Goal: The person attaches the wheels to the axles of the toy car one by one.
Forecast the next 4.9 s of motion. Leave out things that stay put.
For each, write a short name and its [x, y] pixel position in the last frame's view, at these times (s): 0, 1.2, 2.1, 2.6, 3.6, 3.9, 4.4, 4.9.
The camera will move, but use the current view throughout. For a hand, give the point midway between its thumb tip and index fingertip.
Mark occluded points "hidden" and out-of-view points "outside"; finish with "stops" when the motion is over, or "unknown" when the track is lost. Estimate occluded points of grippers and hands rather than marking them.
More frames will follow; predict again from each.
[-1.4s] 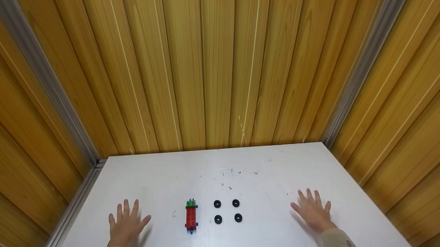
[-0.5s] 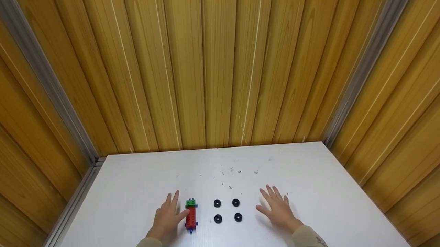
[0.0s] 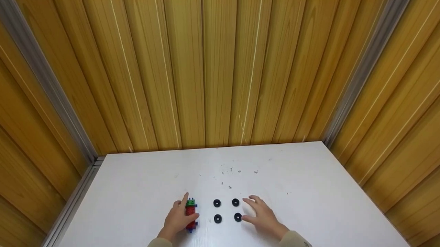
red, green and blue toy car: [191, 215] [192, 213] [192, 210] [196, 212] [203, 217] [204, 217] stops
black toy wheel: [238, 217] [238, 217] [239, 216] [238, 212] [230, 213] [226, 215] [222, 218] [221, 221]
left hand: [197, 206] [197, 210] [194, 206] [198, 209] [205, 214] [207, 214] stops
right hand: [246, 210] [238, 220] [240, 218] [240, 215] [231, 216] [227, 218] [223, 222] [220, 224]

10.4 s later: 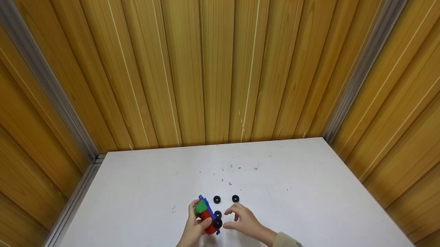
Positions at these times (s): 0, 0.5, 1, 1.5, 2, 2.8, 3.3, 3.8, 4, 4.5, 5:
right hand: [227, 222] [234, 207] [236, 202] [237, 200] [238, 199] [238, 200] [238, 201] [240, 202] [241, 201] [243, 197] [240, 193]

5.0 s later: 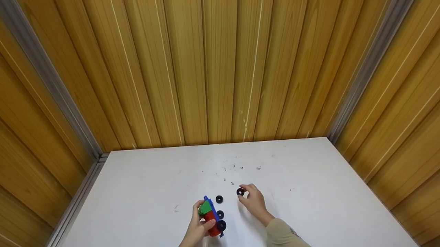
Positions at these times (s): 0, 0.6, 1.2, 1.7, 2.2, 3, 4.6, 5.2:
black toy wheel: [241, 191] [235, 192] [229, 196] [224, 201] [220, 204] [219, 204] [218, 203] [216, 202]
right hand: [243, 193] [237, 195] [231, 198] [226, 203] [222, 207] [221, 207] [219, 207] [216, 207]

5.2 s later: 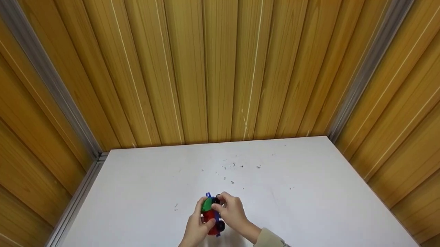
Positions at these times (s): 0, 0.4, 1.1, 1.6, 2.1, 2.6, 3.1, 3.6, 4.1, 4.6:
black toy wheel: [221, 226] [221, 227] [221, 230] [219, 233] [218, 237] [217, 236] [217, 229] [216, 222] [214, 221] hidden
black toy wheel: [216, 201] [216, 202] [217, 206] [219, 209] [223, 214] [226, 214] [228, 213] hidden hidden hidden
left hand: [215, 211] [216, 212] [218, 215] [219, 218] [222, 222] [220, 220] [219, 219] [216, 217] [214, 217] [211, 214]
right hand: [216, 206] [216, 206] [218, 209] [217, 213] [217, 212] [220, 212] [224, 211] [231, 206] [232, 207] [231, 211]

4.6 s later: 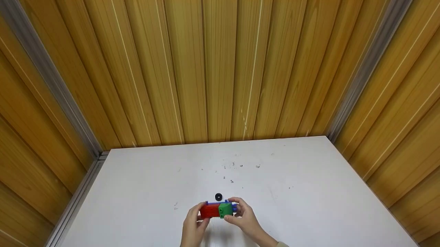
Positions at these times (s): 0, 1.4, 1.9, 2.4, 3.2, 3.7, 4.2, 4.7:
red, green and blue toy car: [217, 210] [216, 210] [215, 211] [213, 214] [200, 216] stops
left hand: [211, 213] [212, 203] [213, 204] [211, 206] [199, 208] stops
right hand: [230, 209] [225, 218] [223, 220] [222, 223] [226, 215] [225, 213] [222, 214] [221, 214]

